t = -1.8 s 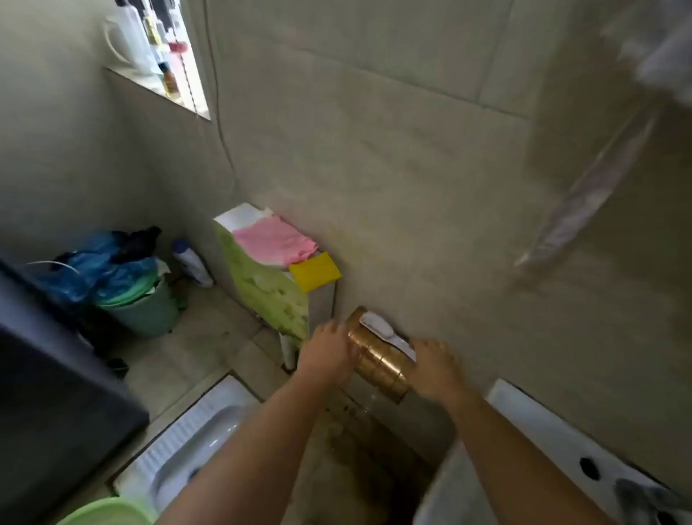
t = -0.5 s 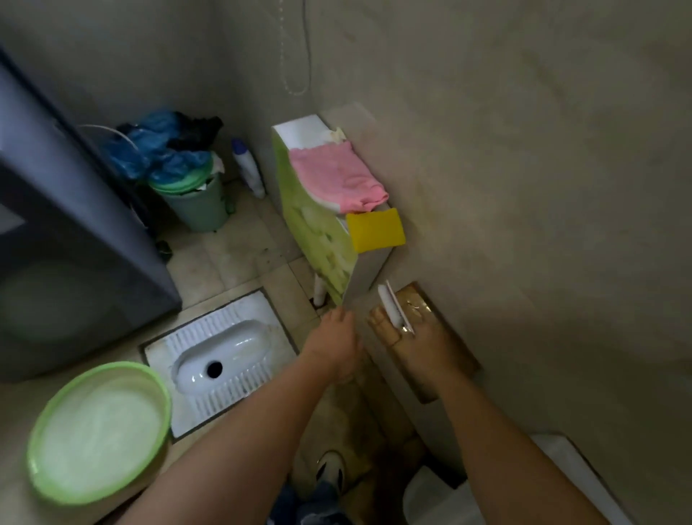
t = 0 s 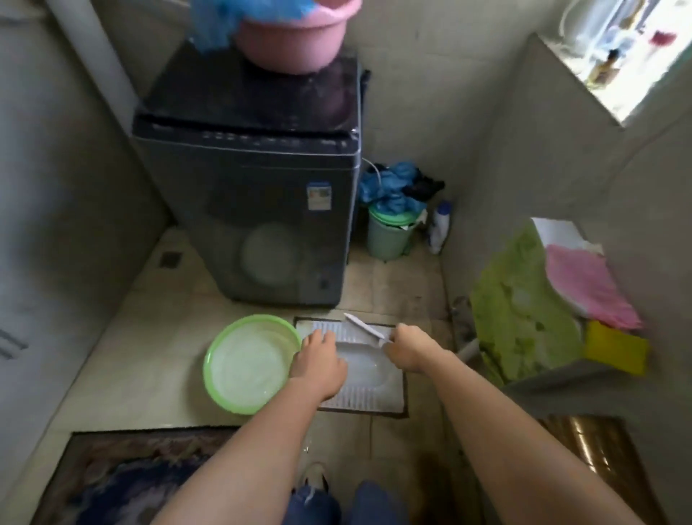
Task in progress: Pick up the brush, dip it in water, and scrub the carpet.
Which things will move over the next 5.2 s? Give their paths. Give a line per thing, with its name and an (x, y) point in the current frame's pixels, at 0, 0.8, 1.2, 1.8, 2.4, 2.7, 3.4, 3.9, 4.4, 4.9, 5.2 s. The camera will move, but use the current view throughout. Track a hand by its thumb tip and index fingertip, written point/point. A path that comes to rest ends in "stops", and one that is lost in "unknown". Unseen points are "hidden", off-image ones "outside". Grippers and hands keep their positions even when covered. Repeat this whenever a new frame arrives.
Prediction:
white scrub brush: (374, 333) (145, 387) (193, 402) (225, 448) (255, 450) (245, 424) (266, 380) (272, 384) (267, 422) (284, 427) (266, 432)
left hand: (340, 355)/(332, 337) (115, 436)/(100, 439) (179, 497)/(156, 516) (216, 522)/outside (247, 495)/(234, 499) (263, 472)/(245, 478) (266, 471)/(252, 476) (268, 474)/(251, 478) (282, 507)/(261, 515) (286, 505)/(272, 506) (285, 506)/(271, 504)
right hand: (387, 343)/(392, 350) (172, 369)/(178, 376) (212, 394)/(215, 388) (234, 451)/(241, 439) (262, 454)/(259, 447) (254, 427)/(256, 424) (273, 380)/(279, 383) (274, 385)/(272, 389) (275, 434)/(269, 423) (295, 429)/(286, 424) (272, 434)/(263, 428)

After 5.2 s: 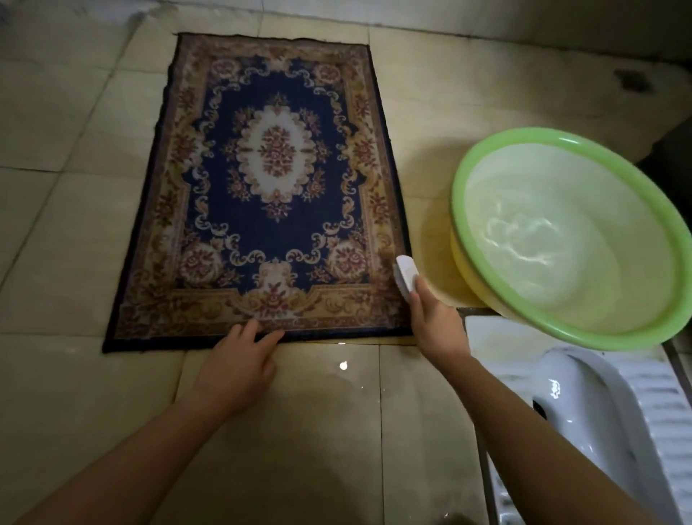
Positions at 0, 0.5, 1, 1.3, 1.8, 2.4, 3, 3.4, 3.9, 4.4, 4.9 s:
white scrub brush: (411, 279) (364, 333) (345, 339) (351, 305) (321, 330) (333, 296) (352, 258) (368, 268) (356, 321) (341, 343) (378, 299)
left hand: (278, 348)/(283, 316) (273, 341)/(283, 317) (274, 338)/(285, 316) (271, 342)/(283, 315) (265, 350)/(275, 318) (222, 368)/(209, 372) (215, 360)/(205, 364) (224, 348)/(210, 362) (220, 338)/(210, 350) (219, 346)/(210, 340) (216, 348)/(209, 340)
right hand: (412, 291)/(416, 272) (376, 353)/(367, 320) (364, 349)/(351, 320) (357, 321)/(358, 293) (333, 343)/(327, 315) (344, 307)/(337, 280) (352, 272)/(355, 250) (366, 286)/(368, 263) (363, 344)/(359, 311) (355, 362)/(349, 327) (390, 312)/(386, 283)

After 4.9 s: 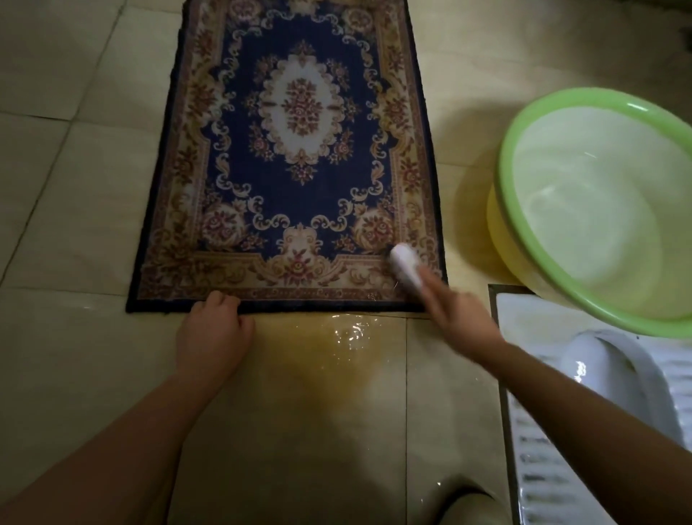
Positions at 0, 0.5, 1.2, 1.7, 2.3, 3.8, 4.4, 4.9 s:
white scrub brush: (410, 272) (403, 243) (314, 302) (315, 255) (309, 237) (207, 301) (206, 277) (254, 277)
left hand: (242, 314)/(233, 305) (241, 318)/(233, 307) (245, 310)/(236, 301) (235, 309)/(233, 292) (187, 316)/(164, 302) (153, 321)/(157, 300) (146, 323)/(157, 300) (164, 311)/(159, 307)
right hand: (423, 285)/(419, 255) (402, 258)/(404, 236) (331, 317)/(320, 286) (328, 268)/(322, 239) (316, 259)/(318, 227) (222, 317)/(214, 286) (219, 281)/(212, 259) (265, 294)/(259, 265)

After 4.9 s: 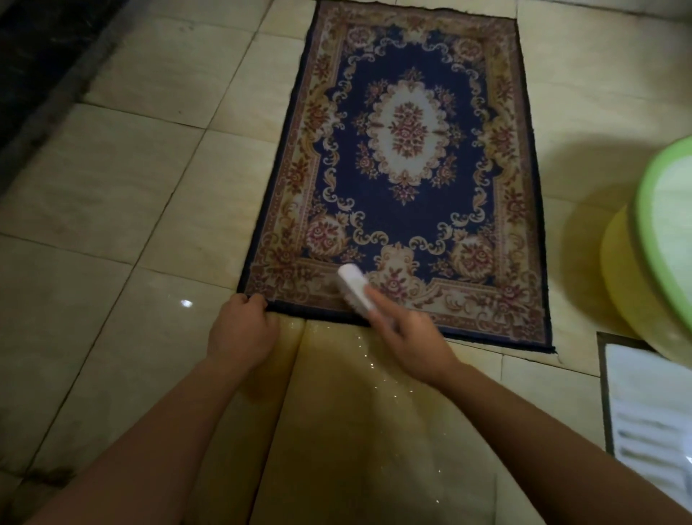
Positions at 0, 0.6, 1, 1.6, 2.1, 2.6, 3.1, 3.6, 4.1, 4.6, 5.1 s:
white scrub brush: (359, 290) (416, 330) (395, 338) (401, 317) (457, 345) (471, 310) (490, 271) (451, 274) (406, 270) (352, 287) (299, 311)
left hand: (268, 310)/(260, 305) (319, 304)/(257, 290) (319, 306)/(254, 290) (321, 306)/(251, 291) (321, 306)/(251, 291) (320, 306)/(250, 292) (319, 308)/(251, 294) (320, 307)/(253, 296) (319, 306)/(256, 295) (259, 323)/(256, 325) (243, 319)/(249, 301)
right hand: (370, 309)/(363, 279) (438, 342)/(422, 313) (409, 359)/(399, 326) (417, 335)/(407, 305) (473, 376)/(464, 331) (484, 330)/(481, 299) (493, 285)/(492, 264) (450, 293)/(455, 268) (411, 291)/(414, 262) (362, 308)/(361, 276) (309, 329)/(304, 302)

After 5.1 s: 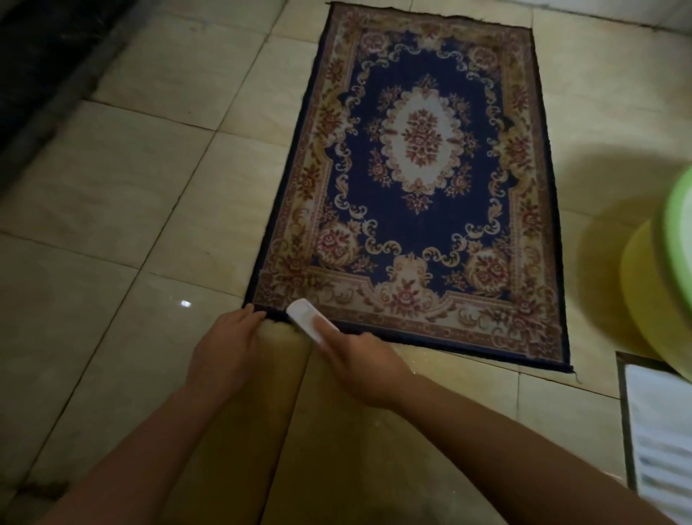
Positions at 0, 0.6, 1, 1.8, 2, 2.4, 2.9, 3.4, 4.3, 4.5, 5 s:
white scrub brush: (311, 323) (334, 251) (292, 299) (300, 348) (375, 262) (360, 276) (368, 318) (549, 335) (482, 319) (424, 342) (416, 306)
left hand: (252, 328)/(259, 309) (243, 323)/(257, 300) (245, 320)/(255, 310) (241, 322)/(252, 288) (241, 326)/(250, 289) (244, 323)/(251, 289) (269, 327)/(267, 296) (353, 350)/(350, 317) (355, 340)/(357, 306) (354, 339)/(356, 306) (325, 330)/(318, 292)
right hand: (323, 342)/(316, 313) (349, 260)/(344, 238) (305, 305)/(296, 284) (317, 361)/(308, 332) (378, 278)/(381, 256) (369, 284)/(366, 263) (374, 343)/(368, 299) (541, 356)/(552, 327) (482, 340)/(492, 309) (442, 355)/(429, 327) (432, 315)/(422, 290)

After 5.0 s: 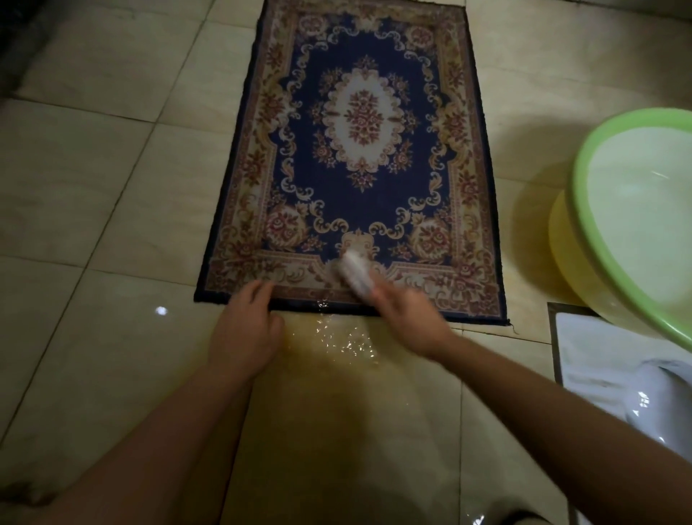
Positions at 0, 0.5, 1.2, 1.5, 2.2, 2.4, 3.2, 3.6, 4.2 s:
white scrub brush: (360, 276) (375, 241) (252, 310) (304, 229) (227, 293) (266, 251) (334, 272) (497, 282) (410, 300)
left hand: (277, 308)/(269, 273) (218, 322)/(205, 315) (204, 310)/(206, 289) (196, 310)/(202, 287) (185, 296)/(203, 284) (184, 295)/(203, 282) (219, 296)/(207, 304) (259, 299)/(215, 308) (261, 296)/(219, 310)
right hand: (374, 282)/(366, 261) (382, 248)/(383, 229) (264, 328)/(261, 301) (308, 247)/(313, 223) (240, 296)/(232, 278) (274, 264)/(273, 241) (343, 276)/(335, 263) (495, 288)/(504, 272) (411, 318)/(416, 289)

